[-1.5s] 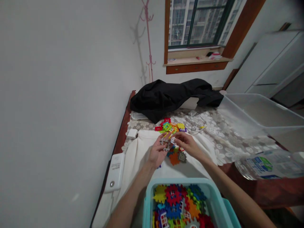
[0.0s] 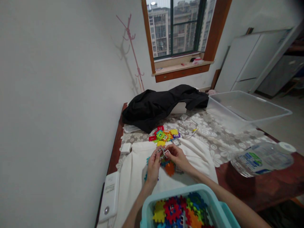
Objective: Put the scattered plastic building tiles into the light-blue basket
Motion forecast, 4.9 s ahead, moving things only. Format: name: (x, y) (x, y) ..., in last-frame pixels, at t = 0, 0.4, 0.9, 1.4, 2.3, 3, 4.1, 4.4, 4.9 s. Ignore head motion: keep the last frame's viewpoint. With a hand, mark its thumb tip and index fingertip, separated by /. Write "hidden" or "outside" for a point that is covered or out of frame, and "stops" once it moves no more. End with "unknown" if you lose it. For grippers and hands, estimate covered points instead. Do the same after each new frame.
left hand: (159, 152)/(161, 147) (161, 154)/(162, 149) (167, 157)/(166, 152) (165, 156)/(164, 152) (167, 158)/(166, 151) (167, 157)/(166, 151) (169, 159)/(165, 152) (167, 158)/(163, 150) (166, 157)/(161, 149)

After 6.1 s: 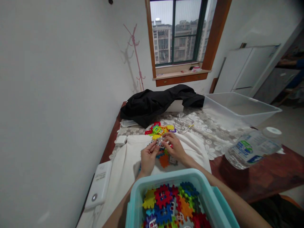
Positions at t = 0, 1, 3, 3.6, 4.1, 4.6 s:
bunch of red, green and yellow tiles: (159, 130) (159, 130) (156, 131) (158, 128) (166, 157) hidden
left hand: (160, 145)/(158, 139) (160, 146)/(157, 140) (160, 140)/(153, 127) (153, 132)/(158, 121) (163, 174)/(168, 148) (152, 164)/(155, 153)
right hand: (162, 142)/(163, 145) (160, 142)/(162, 142) (153, 125)/(154, 127) (154, 121)/(154, 126) (184, 183)/(165, 149) (162, 129)/(160, 123)

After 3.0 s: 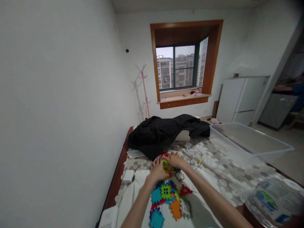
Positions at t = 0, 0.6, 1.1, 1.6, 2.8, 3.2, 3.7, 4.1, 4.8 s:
bunch of red, green and yellow tiles: (166, 163) (169, 162) (186, 213) hidden hidden hidden hidden hidden hidden
bunch of blue, green and orange tiles: (168, 198) (168, 198) (168, 198) (168, 198) (174, 197) (176, 197) (174, 201) (172, 207) (173, 213)
small bunch of red, yellow and blue tiles: hidden hidden (174, 163) (174, 163) (177, 169) (179, 176) hidden hidden hidden
left hand: (170, 176)/(163, 158) (164, 167)/(168, 153) outside/(189, 204) (170, 220)/(170, 201) (169, 208)/(169, 185) (173, 209)/(169, 186) (171, 206)/(166, 193) (165, 226)/(162, 201) (164, 223)/(163, 205)
right hand: (163, 157)/(164, 158) (165, 155)/(164, 159) outside/(183, 201) (175, 166)/(171, 158) (174, 181)/(171, 167) (176, 182)/(173, 172) (183, 222)/(172, 188) (182, 217)/(173, 189) (184, 222)/(179, 201)

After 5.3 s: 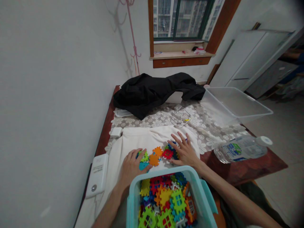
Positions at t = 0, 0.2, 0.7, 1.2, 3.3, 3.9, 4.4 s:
left hand: (148, 163)/(146, 150) (152, 164)/(149, 149) (161, 165)/(157, 146) (156, 154)/(157, 148) unknown
right hand: (170, 160)/(168, 142) (173, 163)/(167, 151) (167, 165)/(164, 145) (166, 165)/(160, 150) unknown

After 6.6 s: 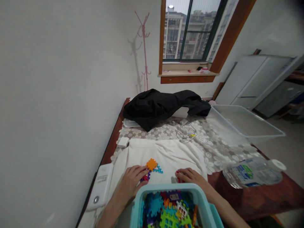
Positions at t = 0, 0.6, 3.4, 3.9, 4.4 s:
small bunch of orange, blue, red and purple tiles: (151, 170) (152, 165) (169, 184) stops
red square tile: (179, 177) (163, 163) hidden hidden hidden
left hand: (145, 181)/(149, 172) (151, 170)/(153, 161) (146, 184)/(148, 165) unknown
right hand: (182, 186)/(175, 176) (167, 166)/(159, 162) (198, 140)/(194, 132) (198, 139)/(194, 136) (204, 140)/(206, 139)

